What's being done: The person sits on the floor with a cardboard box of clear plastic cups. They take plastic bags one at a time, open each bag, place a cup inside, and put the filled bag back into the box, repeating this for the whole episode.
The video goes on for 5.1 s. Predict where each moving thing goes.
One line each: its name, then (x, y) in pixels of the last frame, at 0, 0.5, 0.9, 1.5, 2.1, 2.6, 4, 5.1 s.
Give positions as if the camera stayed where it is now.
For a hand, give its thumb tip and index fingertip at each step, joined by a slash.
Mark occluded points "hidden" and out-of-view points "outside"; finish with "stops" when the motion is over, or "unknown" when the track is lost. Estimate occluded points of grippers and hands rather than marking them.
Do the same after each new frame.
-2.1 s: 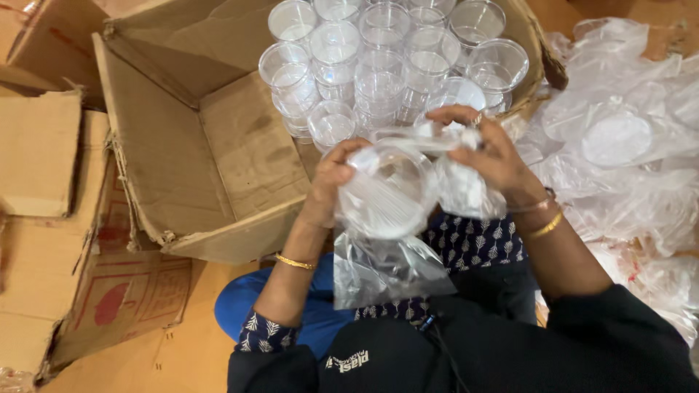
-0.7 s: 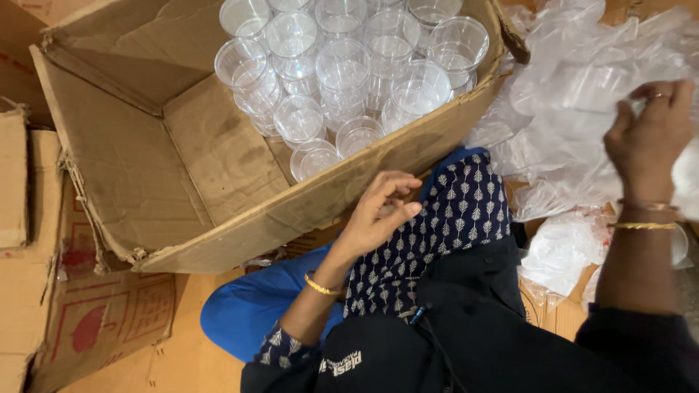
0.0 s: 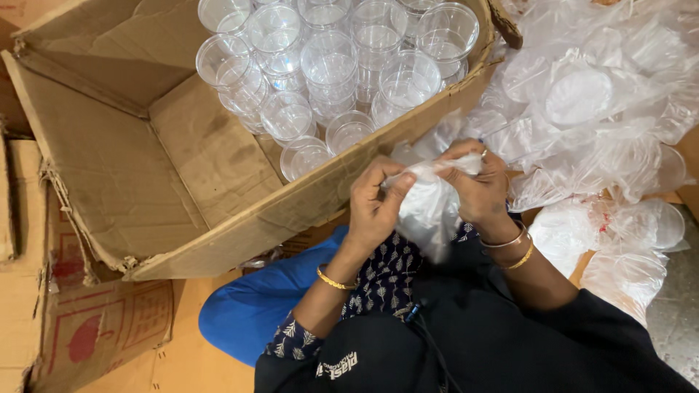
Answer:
bunch of plastic bags: (431, 202) (431, 218) (452, 168) (471, 214) (488, 98) (476, 140) (463, 242) (436, 230)
clear plastic cup: (329, 62) (329, 62) (329, 62) (329, 62) (329, 76) (418, 282) hidden hidden
clear plastic bag: hidden hidden (418, 234) (378, 221) (352, 123) (410, 244) hidden hidden
left hand: (414, 178)/(409, 173) (403, 191)/(399, 191) (405, 219)/(396, 216) (319, 188)/(310, 171) (310, 86)/(296, 83) (407, 274)/(430, 236) (451, 215)/(445, 190) (385, 189)/(385, 192)
right hand: (433, 164)/(439, 156) (422, 188)/(441, 187) (416, 184)/(410, 194) (429, 169)/(457, 161) (377, 93)/(365, 88) (396, 151)/(372, 143) (472, 206)/(484, 202) (459, 168)/(437, 175)

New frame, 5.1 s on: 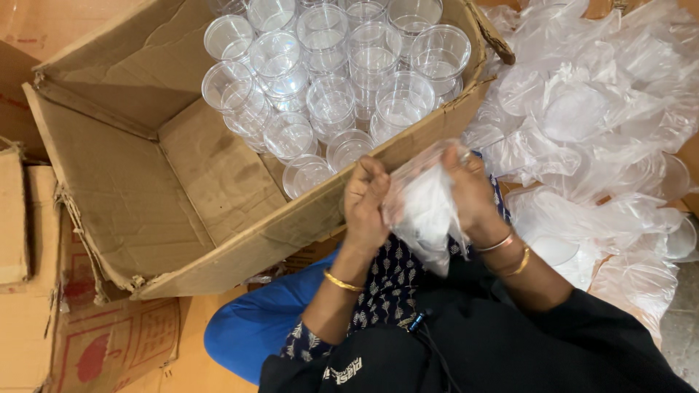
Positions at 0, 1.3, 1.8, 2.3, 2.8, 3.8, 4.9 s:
bunch of plastic bags: (431, 213) (446, 95) (493, 123) (502, 129) (646, 91) (411, 186) (506, 195)
clear plastic cup: (404, 100) (400, 99) (420, 165) (456, 254) (585, 67) hidden hidden
clear plastic bag: (421, 196) (403, 100) (431, 164) (464, 227) (584, 78) hidden hidden
left hand: (382, 174)/(382, 177) (368, 99)/(379, 84) (398, 134)/(418, 110) (463, 233)/(484, 211) (332, 140)/(333, 130) (389, 156)/(383, 157) (388, 139)/(389, 125)
right hand: (451, 152)/(431, 161) (461, 68)/(457, 70) (495, 139)/(488, 138) (512, 149)/(500, 141) (605, 86)/(631, 55) (403, 152)/(418, 143) (487, 142)/(528, 140)

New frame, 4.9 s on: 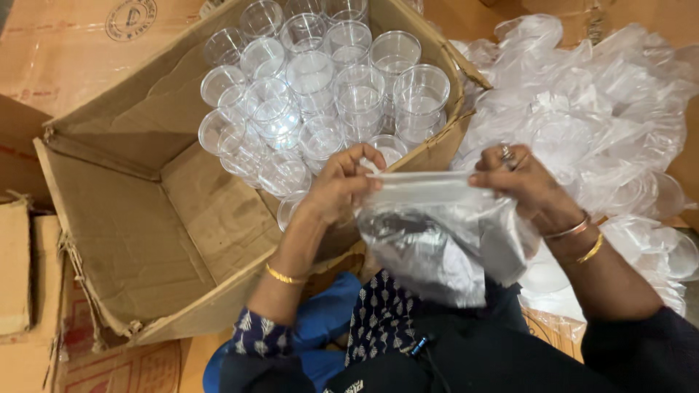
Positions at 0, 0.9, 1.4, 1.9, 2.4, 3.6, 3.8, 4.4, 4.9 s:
bunch of plastic bags: (497, 235) (477, 145) (474, 138) (485, 155) (474, 184) (515, 140) (455, 209) (441, 210) (452, 180)
clear plastic cup: (422, 93) (422, 107) (422, 108) (377, 107) (409, 167) hidden hidden hidden hidden
clear plastic bag: (424, 229) (433, 116) (438, 131) (396, 136) (411, 190) hidden hidden hidden hidden
left hand: (378, 185)/(379, 171) (414, 105)/(391, 101) (412, 108)/(391, 96) (337, 112)/(354, 92) (360, 144)/(386, 113) (439, 207)/(434, 175) (439, 201)/(434, 175) (427, 196)/(418, 187) (397, 185)/(405, 195)
right hand: (474, 183)/(514, 181) (459, 92)/(456, 87) (458, 89)/(449, 79) (477, 113)/(479, 110) (473, 122)/(476, 117) (524, 151)/(564, 102) (451, 187)/(451, 175) (434, 187)/(451, 180) (437, 163)/(426, 175)

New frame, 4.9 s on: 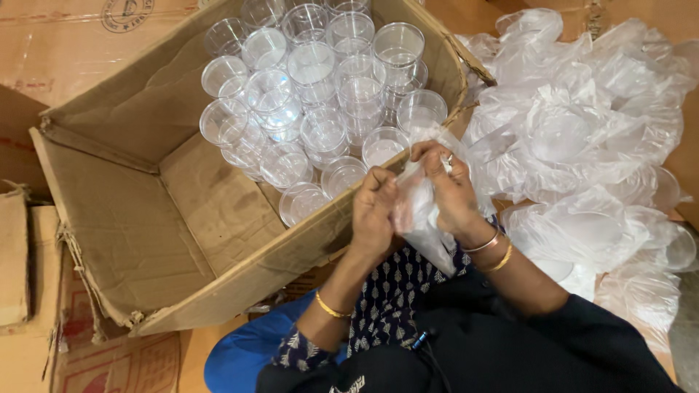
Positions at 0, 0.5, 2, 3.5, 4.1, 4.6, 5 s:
bunch of plastic bags: (448, 175) (472, 161) (481, 102) (546, 247) outside (447, 220) (438, 228)
clear plastic cup: (360, 77) (360, 77) (358, 56) (473, 240) hidden hidden hidden
clear plastic bag: (421, 213) (399, 176) (383, 49) (493, 237) hidden hidden hidden
left hand: (393, 179)/(400, 189) (342, 140)/(337, 126) (332, 63)/(328, 52) (435, 222)/(449, 227) (438, 219)/(444, 191) (422, 201)/(419, 187) (413, 200)/(405, 199)
right hand: (433, 158)/(422, 169) (429, 116)/(440, 114) (393, 71)/(396, 66) (493, 224)/(491, 220) (623, 97)/(626, 95) (446, 199)/(444, 190) (429, 190)/(433, 182)

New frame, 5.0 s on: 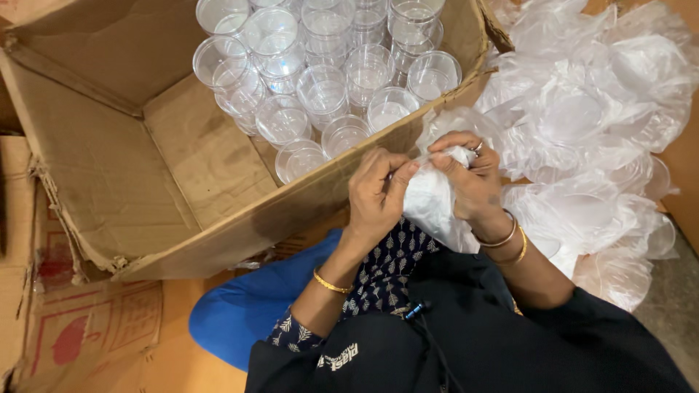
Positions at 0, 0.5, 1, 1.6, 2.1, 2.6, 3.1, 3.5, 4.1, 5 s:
bunch of plastic bags: (439, 194) (443, 175) (428, 154) (363, 79) (369, 54) (664, 87) (433, 153) (408, 193) (397, 176) (395, 113)
clear plastic cup: (221, 63) (221, 63) (221, 63) (236, 56) (336, 206) hidden hidden hidden hidden hidden
clear plastic bag: hidden (418, 193) (355, 178) (285, 96) (349, 193) hidden hidden hidden hidden hidden
left hand: (419, 164)/(410, 162) (392, 166)/(394, 172) (283, 157)/(276, 140) (223, 57)/(209, 55) (320, 193)/(345, 162) (389, 187)/(399, 177) (406, 179)/(396, 139) (376, 159)/(373, 149) (377, 157)/(368, 149) (301, 133)/(314, 138)
right hand: (434, 156)/(438, 147) (426, 125)/(420, 140) (376, 120)/(400, 120) (266, 68)/(265, 67) (324, 114)/(314, 116) (579, 80)/(581, 87) (424, 159)/(429, 131) (401, 149)/(403, 139) (388, 137)/(391, 129) (338, 112)/(330, 122)

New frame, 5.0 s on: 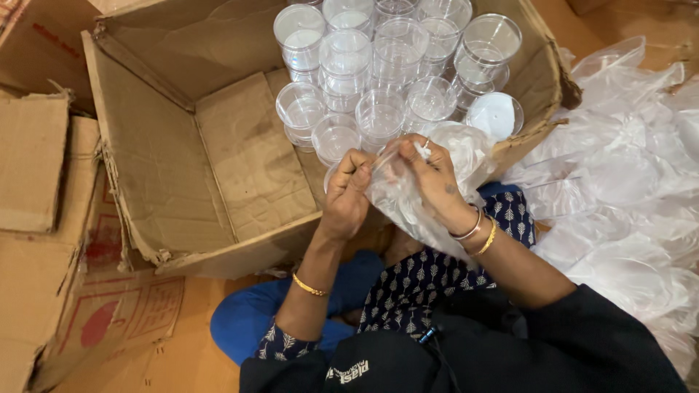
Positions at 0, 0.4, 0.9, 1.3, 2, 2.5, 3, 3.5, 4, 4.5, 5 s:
bunch of plastic bags: (459, 158) (447, 153) (444, 162) (427, 144) (475, 130) (646, 185) (469, 230) (467, 230) (476, 198) (492, 195) (489, 192)
clear plastic cup: (345, 56) (345, 56) (345, 56) (348, 49) (442, 252) hidden hidden hidden hidden hidden hidden
clear plastic bag: (406, 202) (389, 204) (364, 94) (365, 86) (445, 232) hidden hidden hidden hidden hidden hidden
clear plastic bag: hidden hidden hidden hidden hidden hidden hidden hidden (441, 240) (483, 200) (455, 212)
left hand: (363, 165)/(373, 171) (343, 153)/(345, 160) (312, 95)/(306, 83) (332, 58)/(317, 55) (428, 247)/(450, 229) (447, 217)/(451, 191) (446, 212)/(441, 213) (445, 210)/(442, 203) (423, 207)/(422, 208) (367, 159)/(374, 147) (473, 207)/(456, 163)
right hand: (402, 149)/(388, 156) (396, 151)/(390, 168) (397, 75)/(401, 71) (376, 83)/(368, 66) (479, 168)/(466, 164) (590, 164)/(622, 126) (469, 204)/(482, 198) (466, 203)/(493, 196) (459, 183)/(451, 194) (496, 145)/(503, 139) (461, 159)/(461, 161)

